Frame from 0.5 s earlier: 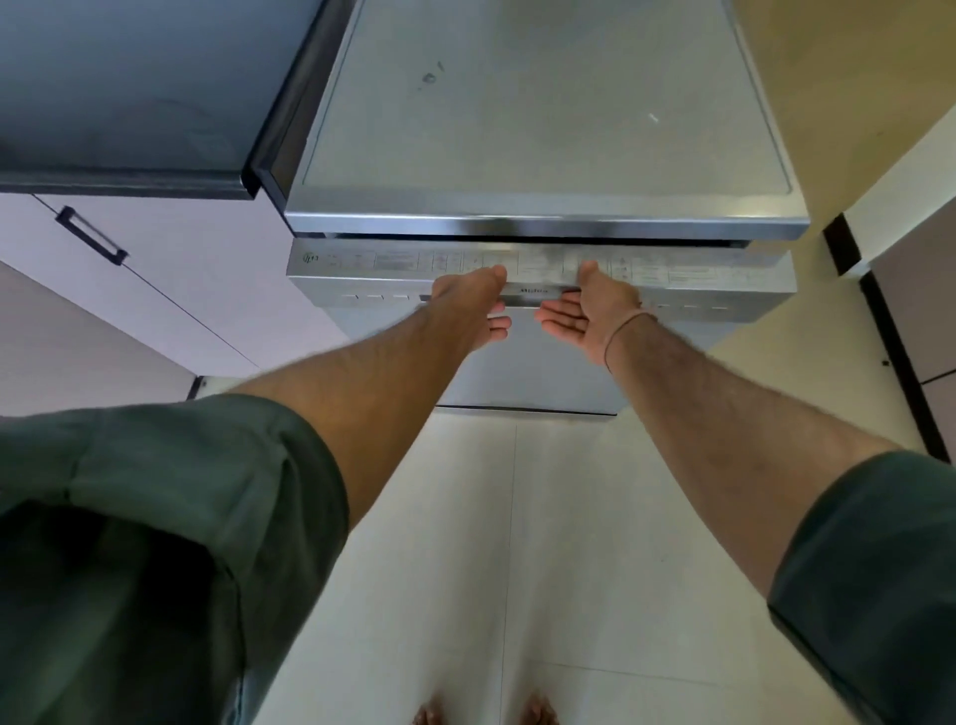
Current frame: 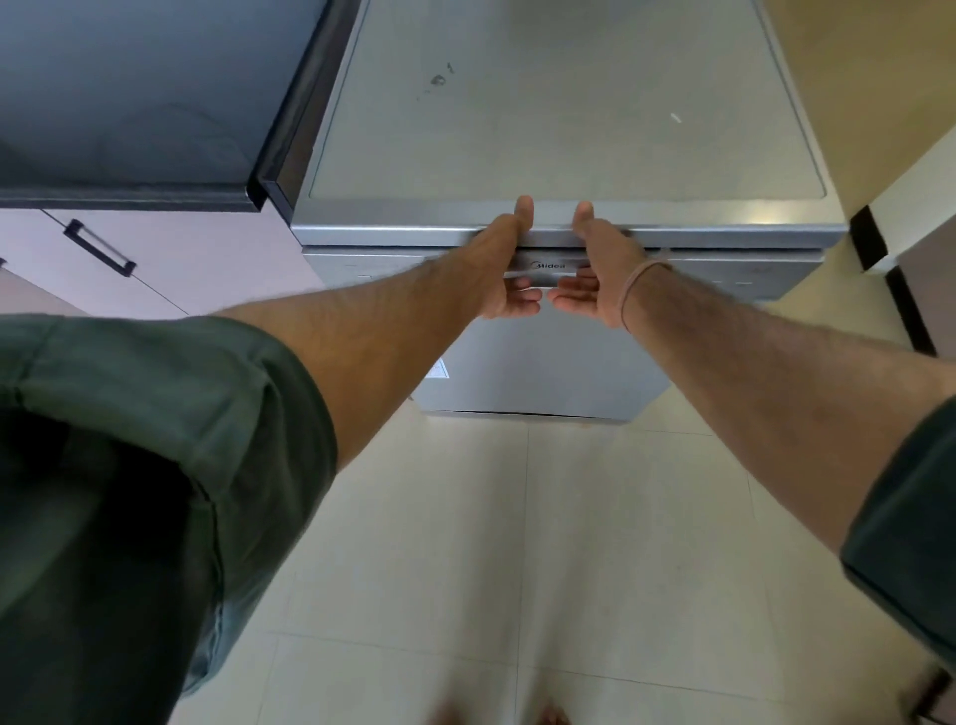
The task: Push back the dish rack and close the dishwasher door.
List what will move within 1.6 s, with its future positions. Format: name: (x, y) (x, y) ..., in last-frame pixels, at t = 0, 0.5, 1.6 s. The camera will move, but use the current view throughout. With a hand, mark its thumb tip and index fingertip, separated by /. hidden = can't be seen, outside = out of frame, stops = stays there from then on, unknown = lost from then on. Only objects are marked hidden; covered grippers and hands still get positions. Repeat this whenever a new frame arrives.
left hand: (539, 206)/(535, 250) (535, 215)/(532, 253) (529, 167)/(485, 214)
right hand: (573, 205)/(568, 250) (570, 217)/(571, 243) (547, 177)/(587, 199)

